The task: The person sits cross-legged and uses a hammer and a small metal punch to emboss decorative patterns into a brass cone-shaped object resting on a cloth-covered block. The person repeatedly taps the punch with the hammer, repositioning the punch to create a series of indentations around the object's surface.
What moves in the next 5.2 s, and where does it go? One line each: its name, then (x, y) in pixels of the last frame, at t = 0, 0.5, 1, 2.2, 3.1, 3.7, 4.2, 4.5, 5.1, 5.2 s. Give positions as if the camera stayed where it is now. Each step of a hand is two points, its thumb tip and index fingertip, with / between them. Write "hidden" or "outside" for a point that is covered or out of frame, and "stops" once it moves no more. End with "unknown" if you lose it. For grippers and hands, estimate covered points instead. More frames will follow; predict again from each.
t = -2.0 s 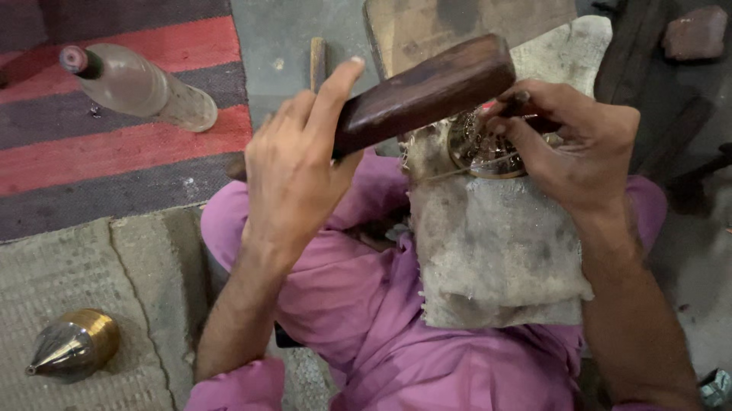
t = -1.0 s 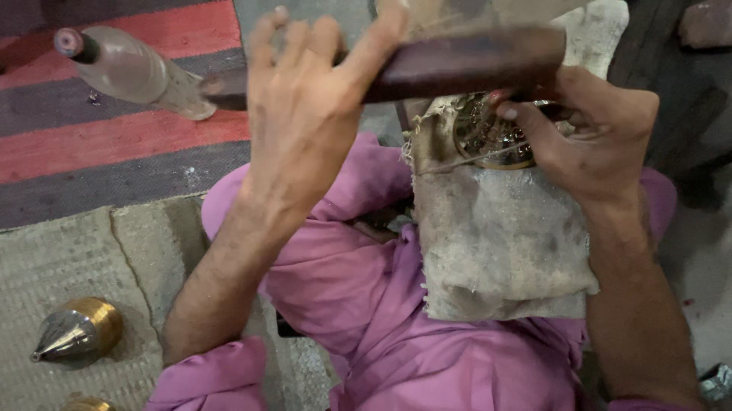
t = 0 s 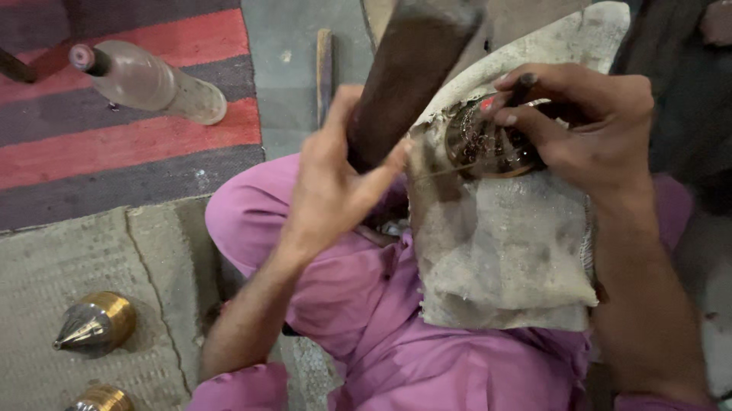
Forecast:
dark wooden bar mallet: (395, 97) (397, 63) (422, 45) outside (422, 186) (468, 331) (468, 331) (468, 331) (392, 193) (395, 185)
small dark metal punch: (512, 98) (517, 101) (533, 84) (548, 79) outside outside (658, 70) (604, 87) (577, 94) (577, 92)
embossed brass cone: (489, 140) (489, 140) (489, 140) (489, 140) (489, 140) (527, 124) (535, 127) stops
left hand: (403, 149)/(379, 103) (348, 83)/(396, 8) (346, 79)/outside (416, 45)/outside (408, 225)/(404, 154) (637, 174)/(566, 79) (602, 205)/(579, 75) (449, 268)/(423, 193) (389, 198)/(372, 121) (381, 184)/(373, 97)
right hand: (502, 105)/(508, 78) (512, 111)/(515, 87) (520, 100)/(526, 72) (540, 96)/(546, 64) outside outside (634, 87)/(647, 56) (582, 93)/(595, 63) (558, 99)/(573, 76) (561, 98)/(572, 73)

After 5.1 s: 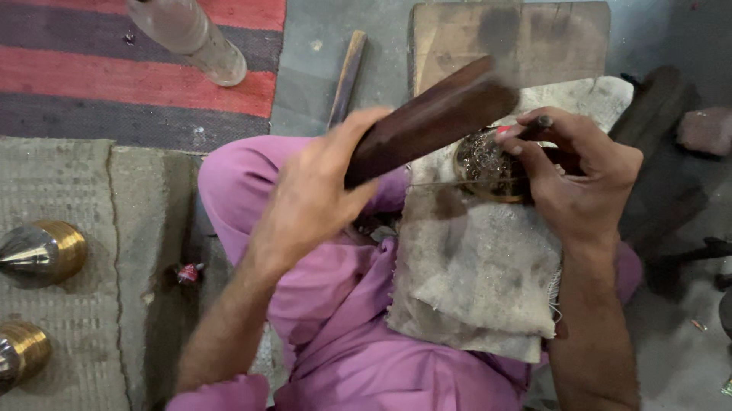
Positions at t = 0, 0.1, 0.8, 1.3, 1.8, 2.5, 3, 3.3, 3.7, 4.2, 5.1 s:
dark wooden bar mallet: (389, 143) (393, 134) (414, 115) (406, 94) (465, 90) (583, 53) (546, 57) (490, 64) (545, 76) (580, 59) (516, 68)
small dark metal punch: (527, 134) (528, 133) (529, 135) (540, 125) (554, 123) (559, 117) (548, 124) (551, 119) (554, 123) stops
left hand: (375, 177)/(379, 111) (372, 165)/(385, 92) (397, 96)/(453, 37) (381, 82)/(438, 30) (404, 124)/(435, 47) (457, 89)/outside (426, 67)/(502, 8) (410, 59)/outside (433, 115)/(468, 34) (447, 108)/(496, 3) (412, 58)/(497, 0)
right hand: (514, 135)/(526, 120) (517, 135)/(527, 118) (517, 132)/(527, 118) (528, 132)/(536, 108) (547, 127)/(555, 104) (548, 125)/(557, 97) (539, 127)/(548, 101) (537, 130)/(544, 105) (544, 129)/(557, 110) (542, 127)/(555, 112) (544, 130)/(553, 104)

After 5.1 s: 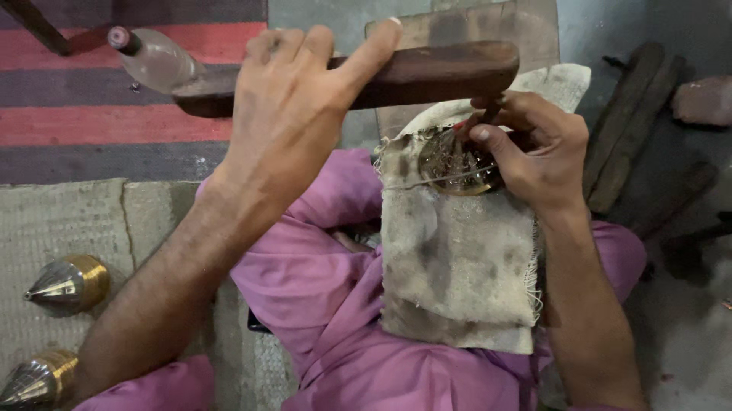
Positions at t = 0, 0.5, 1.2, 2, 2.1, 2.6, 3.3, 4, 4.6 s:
dark wooden bar mallet: (355, 81) (391, 146) (438, 168) (433, 109) (437, 104) (441, 90) (457, 75) (397, 159) (381, 295)
small dark metal punch: (487, 119) (510, 77) (488, 108) (487, 110) (490, 110) (488, 110) (490, 109) (547, 73) (564, 70)
embossed brass cone: (460, 161) (460, 161) (460, 161) (460, 161) (460, 161) (460, 161) (460, 161) (460, 161) (483, 154)
left hand: (333, 78)/(384, 20) (430, 182)/(411, 154) (422, 185)/(401, 138) (381, 152)/(379, 95) (384, 148)/(382, 90) (373, 126)/(392, 51) (368, 99)/(417, 24) (378, 197)/(375, 133) (520, 183)/(466, 100)
right hand: (477, 126)/(479, 101) (504, 80)/(505, 62) (493, 117)/(484, 82) (485, 127)/(478, 98) (487, 128)/(480, 101) (485, 128)/(480, 104) (490, 126)/(483, 100) (544, 69)/(543, 52) (563, 65)/(571, 48)

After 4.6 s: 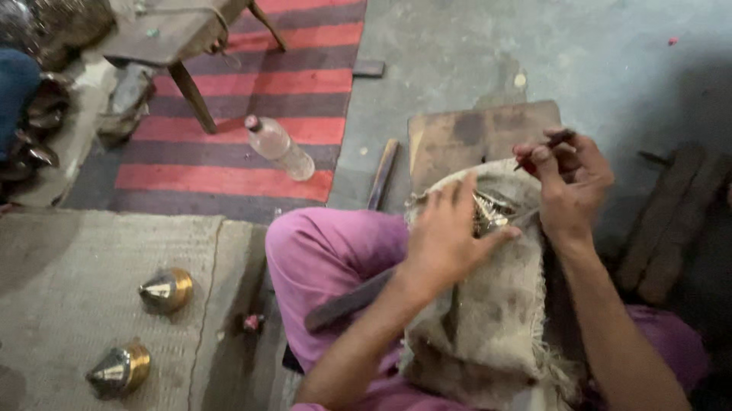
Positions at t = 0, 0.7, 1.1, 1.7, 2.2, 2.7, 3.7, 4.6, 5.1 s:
dark wooden bar mallet: (366, 295) (366, 295) (366, 295) (366, 295) (385, 279) (385, 204) (415, 124) (395, 186) (369, 269)
small dark metal punch: (542, 150) (537, 139) (543, 149) (550, 146) (495, 169) (492, 167) (491, 170) (528, 147) (546, 142)
right hand: (540, 146)/(545, 134) (536, 140)/(539, 124) (541, 148)/(545, 132) (543, 147)/(545, 132) (493, 181)/(487, 161) (489, 180)/(484, 160) (490, 184)/(484, 161) (524, 146)/(521, 131) (546, 139)/(548, 127)

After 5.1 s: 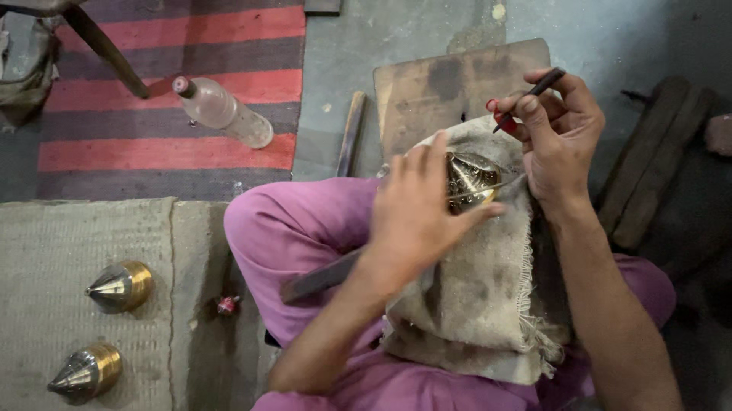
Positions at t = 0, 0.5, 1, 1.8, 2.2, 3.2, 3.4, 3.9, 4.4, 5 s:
dark wooden bar mallet: (337, 272) (337, 272) (352, 255) (336, 126) (338, 123) (347, 118) (345, 106) (355, 87) (356, 121) (385, 281)
small dark metal punch: (527, 99) (490, 130) (457, 147) (457, 147) (455, 145) (460, 140) (460, 138) (460, 136) (479, 122) (530, 108)
left hand: (487, 210)/(433, 136) (460, 223)/(449, 139) (362, 284)/(362, 249) (336, 161)/(352, 86) (322, 132)/(360, 81) (340, 145)/(369, 74) (337, 133)/(369, 61) (330, 113)/(371, 65) (328, 162)/(342, 109) (436, 231)/(405, 173)
right hand: (527, 97)/(529, 80) (486, 134)/(486, 113) (454, 156)/(449, 128) (453, 157)/(451, 127) (452, 156)/(447, 131) (461, 154)/(457, 139) (461, 153)/(457, 133) (462, 153)/(452, 129) (476, 130)/(470, 116) (527, 104)/(530, 88)

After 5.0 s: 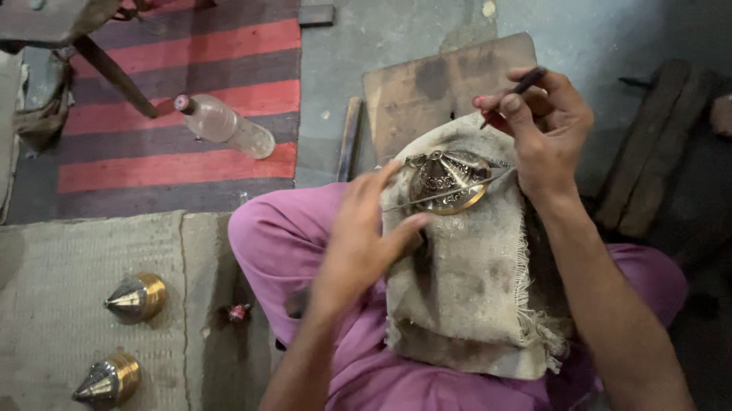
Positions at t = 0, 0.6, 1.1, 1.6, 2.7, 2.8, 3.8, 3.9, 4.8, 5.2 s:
dark wooden bar mallet: (343, 274) (343, 274) (343, 274) (343, 274) (270, 135) (265, 138) (257, 114) (272, 97) (283, 84) (308, 77)
small dark metal punch: (511, 97) (525, 89) (518, 88) (476, 121) (440, 140) (440, 139) (442, 139) (441, 139) (453, 134) (450, 135)
left hand: (426, 225)/(393, 169) (460, 221)/(458, 144) (465, 216)/(446, 134) (452, 217)/(434, 134) (328, 176)/(309, 115) (317, 152)/(321, 100) (300, 123)/(328, 83) (304, 127)/(329, 87) (325, 139)/(321, 72) (315, 125)/(344, 69)
right hand: (507, 94)/(510, 78) (522, 86)/(524, 74) (517, 86)/(520, 74) (473, 121)/(472, 111) (433, 145)/(432, 123) (441, 146)/(436, 122) (438, 148)/(435, 121) (438, 147)/(435, 120) (449, 146)/(445, 122) (450, 147)/(444, 123)

